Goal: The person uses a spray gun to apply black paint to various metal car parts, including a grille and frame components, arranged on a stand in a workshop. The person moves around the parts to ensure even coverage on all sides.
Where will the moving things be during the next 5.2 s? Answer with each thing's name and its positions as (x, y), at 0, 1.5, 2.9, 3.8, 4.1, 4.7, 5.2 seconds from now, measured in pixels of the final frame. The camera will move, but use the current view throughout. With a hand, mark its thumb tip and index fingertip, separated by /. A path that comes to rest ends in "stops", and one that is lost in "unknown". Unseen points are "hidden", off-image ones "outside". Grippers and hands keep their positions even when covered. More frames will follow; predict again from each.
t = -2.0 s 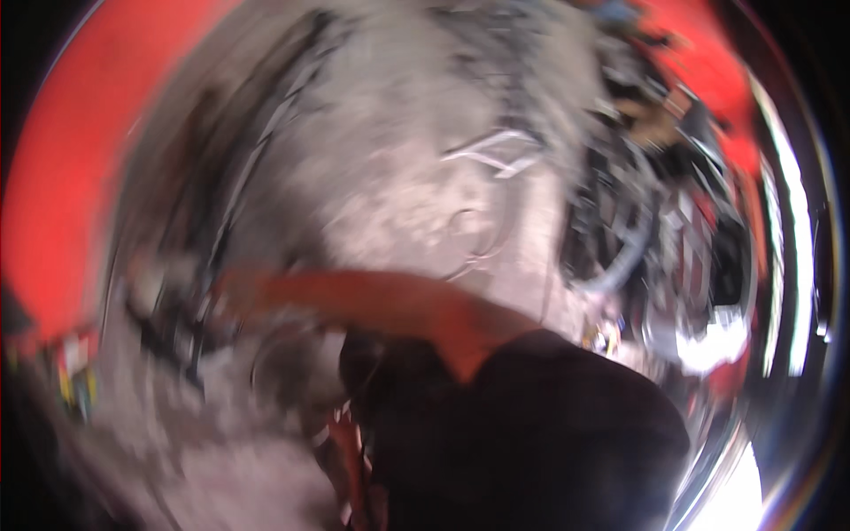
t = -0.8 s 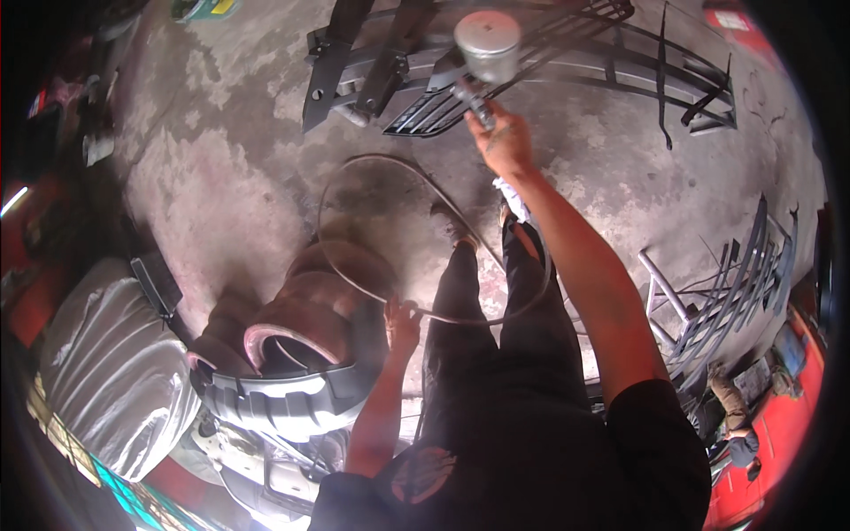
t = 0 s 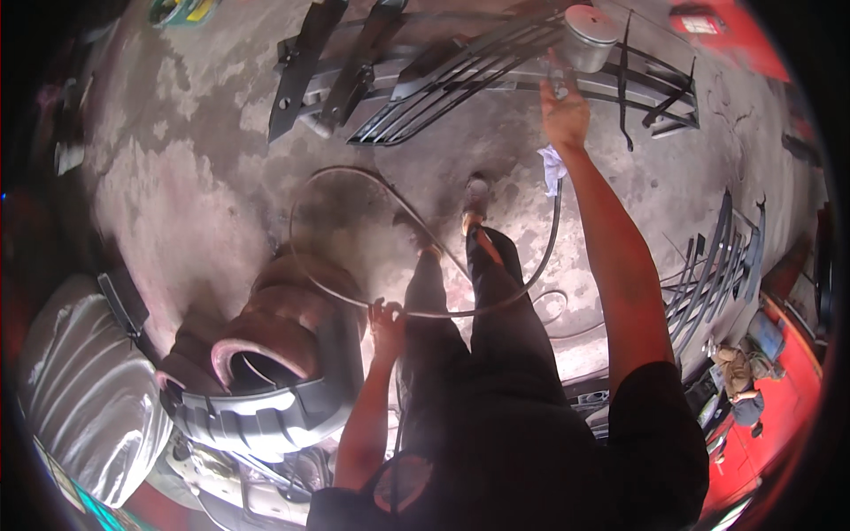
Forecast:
spray gun with metal cup: (578, 60) (551, 95) (457, 176) (328, 163) (384, 120) (368, 145) (418, 113)
long air hose: (438, 315) (364, 320) hidden (165, 190) (177, 168) (177, 177) (186, 163)
left hand: (404, 314)/(400, 308) (323, 301)/(317, 288) (205, 174)/(212, 159) (183, 155)/(194, 146) (180, 164)/(189, 152) (181, 169)/(190, 158) (186, 168)/(194, 157)
right hand: (540, 82)/(549, 72) (506, 121)/(516, 122) (404, 179)/(437, 172) (293, 154)/(303, 161) (339, 106)/(355, 117) (334, 134)/(344, 144) (376, 101)/(394, 114)

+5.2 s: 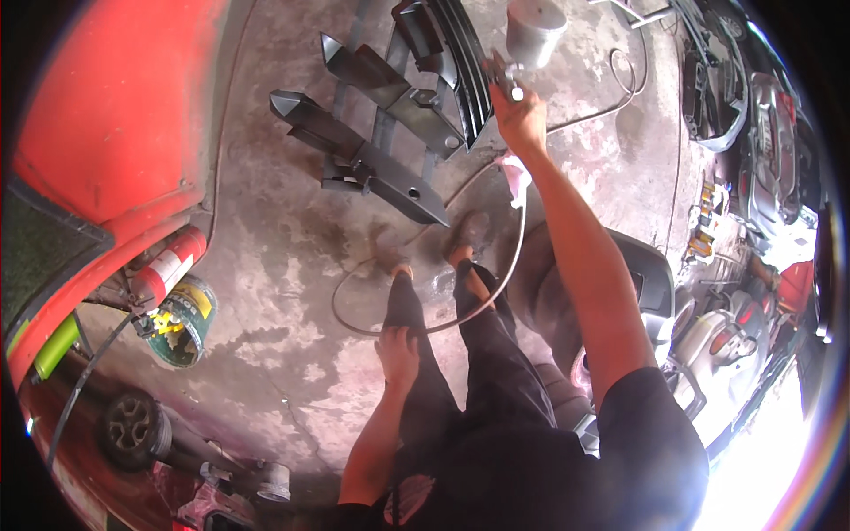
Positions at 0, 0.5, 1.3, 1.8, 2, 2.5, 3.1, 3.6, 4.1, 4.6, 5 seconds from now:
spray gun with metal cup: (523, 58) (524, 92) (546, 119) (532, 39) (543, 116) (548, 142) (516, 69) (524, 53) outside outside outside
long air hose: (441, 328) (447, 334) (452, 334) (448, 315) (444, 342) (428, 351) (452, 325) (465, 329) (450, 313) (423, 302) (437, 314)
left hand: (415, 340)/(406, 327) (417, 340)/(414, 327) (416, 336)/(412, 324) (417, 336)/(411, 324) (406, 342)/(401, 331) (381, 349)/(379, 338) (400, 334)/(397, 325) (397, 343)/(393, 341) (399, 343)/(391, 341) (385, 333)/(379, 331) (403, 334)/(395, 332)
right hand: (491, 89)/(503, 83) (502, 120)/(508, 115) (521, 144)/(529, 138) (505, 62)/(514, 61) (517, 142)/(523, 139) (518, 167)/(525, 164) (497, 100)/(503, 102) (507, 86)/(512, 83) (471, 23)/(478, 21) outside (454, 7)/(460, 3)

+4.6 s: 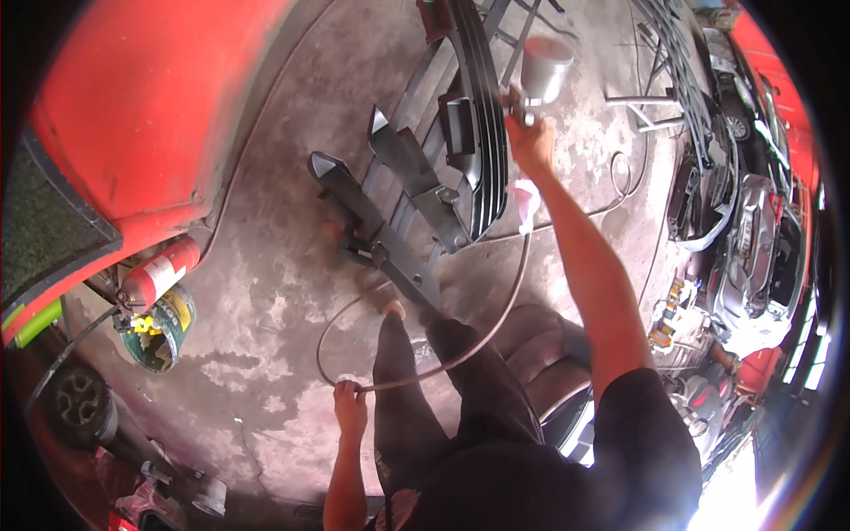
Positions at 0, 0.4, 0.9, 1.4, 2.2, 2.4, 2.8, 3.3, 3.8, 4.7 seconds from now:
spray gun with metal cup: (537, 93) (523, 96) outside (534, 63) outside outside outside outside outside outside
long air hose: (414, 380) (424, 390) (502, 331) (518, 382) (568, 229) (584, 243) (563, 206) (576, 226) (571, 230) (570, 256)
left hand: (365, 392)/(360, 389) (381, 395)/(375, 392) (456, 399)/(452, 396) (454, 403)/(447, 399) (546, 342)/(534, 341) (548, 348)/(538, 347) (554, 323)/(543, 322) (554, 335)/(544, 335) (544, 345)/(533, 344) (533, 360)/(516, 360)
right hand: (508, 116)/(510, 109) (501, 121)/(506, 116) (485, 1)/(500, 4) (516, 87)/(516, 84) outside outside outside outside outside outside

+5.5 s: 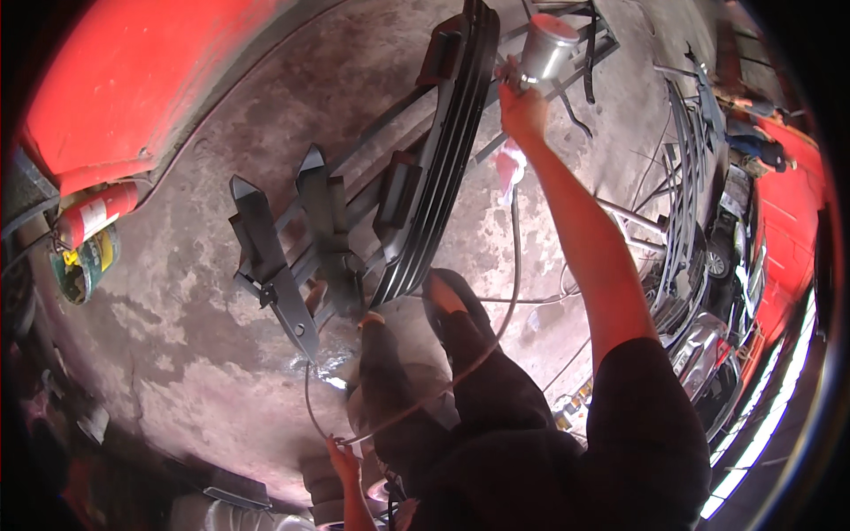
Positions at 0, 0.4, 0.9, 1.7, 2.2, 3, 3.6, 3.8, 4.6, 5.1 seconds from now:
spray gun with metal cup: (537, 69) (542, 67) (527, 124) (564, 32) (525, 154) (496, 226) (489, 203) (480, 251) (463, 283) (458, 276)
long air hose: (405, 413) (390, 418) (383, 443) (491, 370) (539, 368) (605, 322) (632, 268) (627, 266) (626, 219) (621, 217)
left hand: (346, 445)/(334, 433) (337, 447)/(324, 435) (327, 446)/(320, 442) (435, 433)/(430, 436) (476, 398)/(477, 396) (568, 344)/(561, 342) (612, 275)/(607, 275) (609, 270)/(604, 269) (613, 205)/(605, 211) (609, 204)/(602, 208)
right hand: (498, 87)/(510, 93) (501, 82)/(515, 90) (488, 147)/(499, 155) (540, 50)/(547, 52) (547, 189)/(542, 178) (526, 254)/(517, 240) (523, 210)/(513, 197) (513, 244)/(500, 233) (490, 264)/(473, 257) (483, 258)/(468, 249)

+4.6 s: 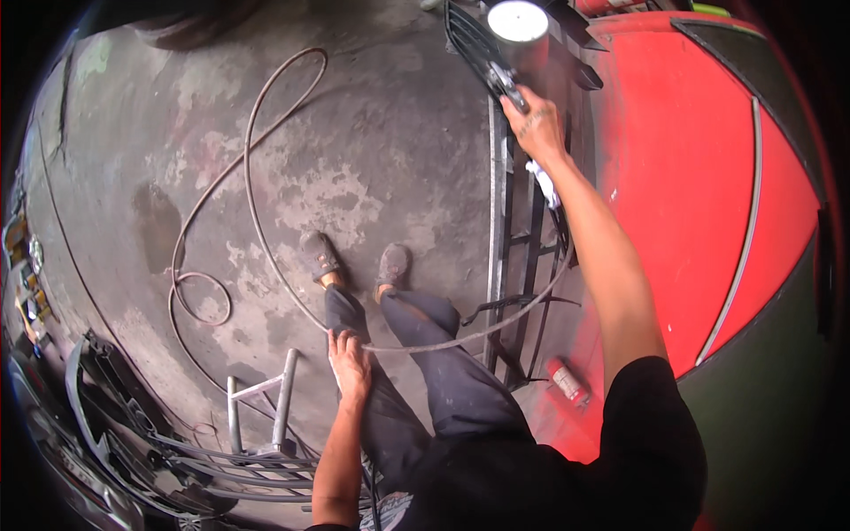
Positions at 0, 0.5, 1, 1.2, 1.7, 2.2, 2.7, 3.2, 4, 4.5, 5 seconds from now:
spray gun with metal cup: (515, 64) (528, 66) (497, 14) (475, 4) (478, 54) outside (543, 135) (511, 111) (598, 274) (576, 257) (552, 388)
long air hose: (405, 350) (400, 344) (394, 330) (390, 327) (376, 337) (355, 324) (362, 339) (377, 342) (390, 373) (376, 361) (470, 344)
left hand: (366, 352)/(359, 339) (365, 348)/(356, 337) (361, 342)/(353, 331) (360, 341)/(352, 331) (349, 345)/(342, 332) (341, 343)/(333, 331) (335, 342)/(329, 327) (334, 345)/(328, 333) (325, 347)/(320, 343) (261, 313)/(258, 309) (324, 266)/(329, 262)
right hand: (504, 100)/(511, 94) (513, 99)/(522, 96) (483, 43)/(496, 42) (463, 21)/(477, 21) (450, 85)/(463, 87) (432, 5)/(453, 5) (506, 160)/(516, 164) (475, 142)/(484, 147) (565, 276)/(563, 279) (548, 265)/(548, 260) (529, 386)/(522, 384)

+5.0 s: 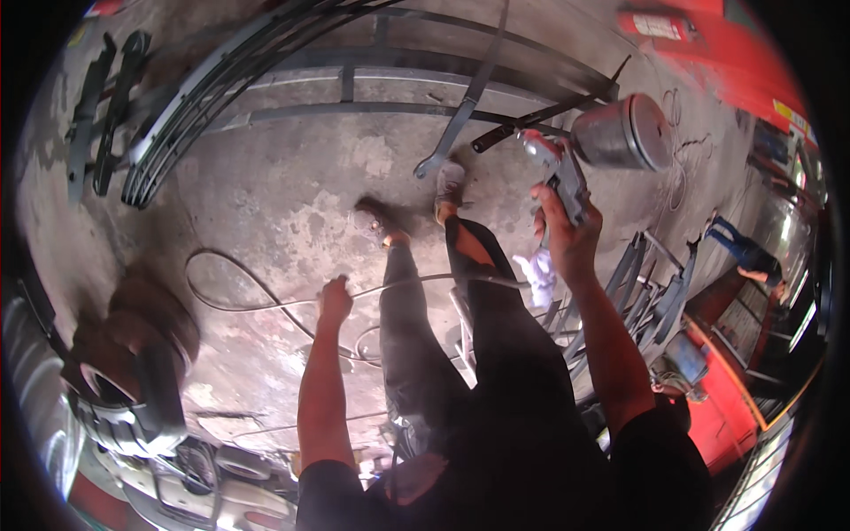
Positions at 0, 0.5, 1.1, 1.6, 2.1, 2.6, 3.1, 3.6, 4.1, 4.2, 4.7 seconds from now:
spray gun with metal cup: (584, 146) (552, 213) (556, 205) (557, 207) (559, 206) (569, 184) (565, 120) (490, 47) (527, 34) (492, 34) outside
long air hose: (392, 285) (472, 221) (493, 195) (496, 196) (500, 198) (509, 194) (468, 210) (457, 238) (440, 254) (431, 270) (440, 278)
black wiper arm: (473, 96) (473, 96) (495, 87) (489, 79) (494, 80) (488, 85) (509, 79) stops
left hand: (346, 290)/(347, 280) (447, 95)/(439, 95) (466, 88)/(468, 99) (457, 102)/(448, 89) (458, 102)/(454, 85) (458, 107)/(452, 84) (490, 226)/(490, 228) (414, 288)/(401, 278) (383, 301)/(372, 298) (370, 314)/(362, 311) (363, 346)/(353, 331)
right hand: (543, 191)/(537, 193) (525, 244)/(525, 228) (535, 236)/(537, 212) (539, 235)/(539, 214) (542, 235)/(543, 211) (542, 213)/(548, 188) (536, 151)/(536, 127) (475, 84)/(467, 60) (500, 55)/(498, 49) (472, 73)/(466, 66) (514, 21)/(510, 18)

